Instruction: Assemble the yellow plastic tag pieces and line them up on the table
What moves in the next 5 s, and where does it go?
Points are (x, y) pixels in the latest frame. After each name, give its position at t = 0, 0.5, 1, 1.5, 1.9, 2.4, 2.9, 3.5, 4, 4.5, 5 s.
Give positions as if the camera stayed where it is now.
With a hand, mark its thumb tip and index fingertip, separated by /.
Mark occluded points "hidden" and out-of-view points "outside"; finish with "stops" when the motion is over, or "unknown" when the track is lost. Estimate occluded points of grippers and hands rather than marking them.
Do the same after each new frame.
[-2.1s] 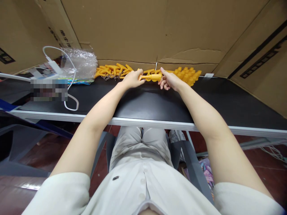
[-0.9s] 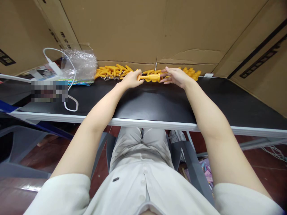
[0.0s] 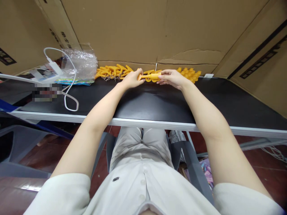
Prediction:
yellow plastic corkscrew with sleeve: (150, 76) (153, 60) (145, 71) (144, 72) (143, 76) stops
yellow T-handle with metal spiral: hidden hidden hidden hidden hidden hidden hidden hidden (126, 78) (128, 78) (120, 62)
left hand: (143, 81)/(143, 73) (129, 76)/(129, 63) (128, 77)/(129, 66) (130, 77)/(131, 67) (131, 77)/(133, 69) (131, 79)/(133, 70) (131, 79)/(133, 71) (132, 79)/(133, 72) (126, 74)/(124, 72) (125, 82)/(128, 78) (123, 66)/(121, 62)
right hand: (153, 76)/(158, 75) (149, 64)/(150, 57) (144, 76)/(140, 74) (142, 79)/(141, 73) (149, 81)/(146, 77) (176, 79)/(175, 76) (179, 79)/(178, 77) (172, 78)/(178, 76) (169, 87)/(172, 88) (167, 87)/(171, 88) (167, 84)/(173, 87)

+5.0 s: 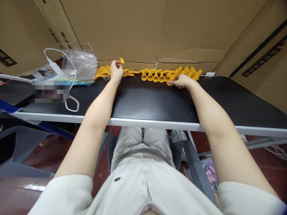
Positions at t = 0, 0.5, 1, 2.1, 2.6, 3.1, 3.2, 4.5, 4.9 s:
yellow flared plastic sleeve: (170, 81) (170, 80) (158, 81) hidden (155, 75) stops
yellow T-handle with metal spiral: (120, 62) (124, 64) (134, 66) (141, 75) (142, 75) (140, 75) (141, 77) (143, 76) (143, 76)
left hand: (123, 66)/(121, 61) (126, 62)/(121, 58) (138, 65)/(129, 59) (142, 75)/(144, 73) (138, 83)/(142, 75) (137, 84)/(140, 75) (137, 85)/(141, 75) (141, 85)/(143, 75) (144, 81)/(143, 75)
right hand: (167, 84)/(173, 86) (168, 83)/(171, 84) (160, 85)/(158, 81) unknown

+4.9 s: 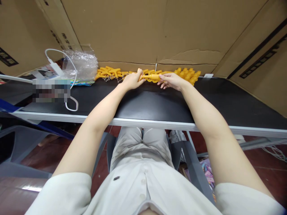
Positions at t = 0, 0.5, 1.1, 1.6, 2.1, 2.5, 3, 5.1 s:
left hand: (144, 82)/(143, 75) (143, 80)/(142, 75) (143, 80)/(142, 75) (143, 81)/(143, 75) (144, 81)/(142, 75) (143, 81)/(143, 75) (143, 81)/(143, 75) (142, 83)/(144, 82)
right hand: (154, 75)/(157, 79) (154, 73)/(158, 77) (158, 65)/(157, 78) (155, 74)/(159, 77) (156, 71)/(160, 78) stops

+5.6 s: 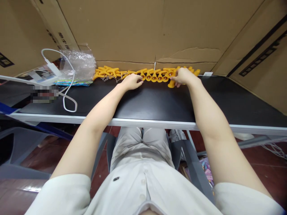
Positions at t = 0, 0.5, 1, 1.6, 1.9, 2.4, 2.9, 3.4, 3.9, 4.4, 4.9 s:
yellow flared plastic sleeve: (172, 81) (167, 82) (166, 82) (166, 82) (166, 82) (164, 81) stops
yellow T-handle with metal spiral: hidden (127, 75) (128, 75) (129, 77) (131, 79) (133, 78) stops
left hand: (141, 82)/(142, 83) (124, 79)/(123, 74) (127, 82)/(130, 77) (132, 65)/(131, 63) (131, 68)/(132, 66) (133, 75)/(134, 69) (132, 75)/(131, 72) (131, 75)/(129, 70) unknown
right hand: (171, 80)/(172, 83) (166, 79)/(166, 82) (165, 79)/(165, 80) (165, 79)/(165, 80) (164, 79)/(165, 80) (161, 85)/(163, 84) (159, 87)/(161, 84) stops

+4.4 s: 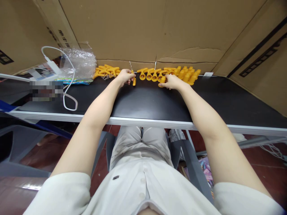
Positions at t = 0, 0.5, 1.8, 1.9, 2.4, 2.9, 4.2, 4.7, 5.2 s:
yellow flared plastic sleeve: (162, 81) (162, 81) (158, 80) (157, 79) (159, 78) (154, 77) stops
yellow T-handle with metal spiral: (134, 78) (134, 76) (137, 78) (136, 79) (137, 78) (140, 77) stops
left hand: (134, 77)/(133, 75) (135, 79)/(135, 79) (134, 83)/(135, 80) (135, 83)/(135, 80) (136, 81)/(137, 78) (140, 80)/(141, 76) (139, 80)/(140, 76) (141, 79)/(141, 73) (141, 79)/(140, 73)
right hand: (159, 86)/(161, 83) (158, 86)/(161, 83) (160, 84)/(158, 80) (159, 84)/(158, 79) (160, 82)/(158, 78) (151, 81)/(151, 75) (151, 73)/(155, 80) (154, 64)/(153, 82) (151, 82)/(153, 75)

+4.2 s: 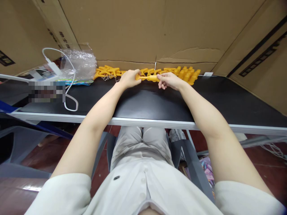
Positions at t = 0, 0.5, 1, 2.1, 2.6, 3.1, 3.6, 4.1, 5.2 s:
yellow flared plastic sleeve: (153, 78) (153, 76) (153, 76) (152, 78) (152, 77) (152, 77) (153, 76) (157, 70) (168, 71)
yellow T-handle with metal spiral: (140, 78) (141, 76) (140, 76) (141, 77) (141, 76) (140, 76) (141, 75) (143, 72) hidden
left hand: (139, 80)/(140, 76) (141, 80)/(141, 73) (141, 80)/(140, 74) (142, 80)/(140, 74) (141, 80)/(141, 74) (141, 80)/(140, 74) (142, 80)/(141, 73) (142, 81)/(143, 65) (140, 80)/(142, 70)
right hand: (151, 74)/(156, 81) (154, 65)/(153, 82) (151, 82)/(154, 75) (152, 78)/(155, 79) (154, 78)/(155, 78) (155, 76)/(156, 78) (153, 73)/(156, 76) (158, 65)/(160, 68) (164, 76)/(163, 68)

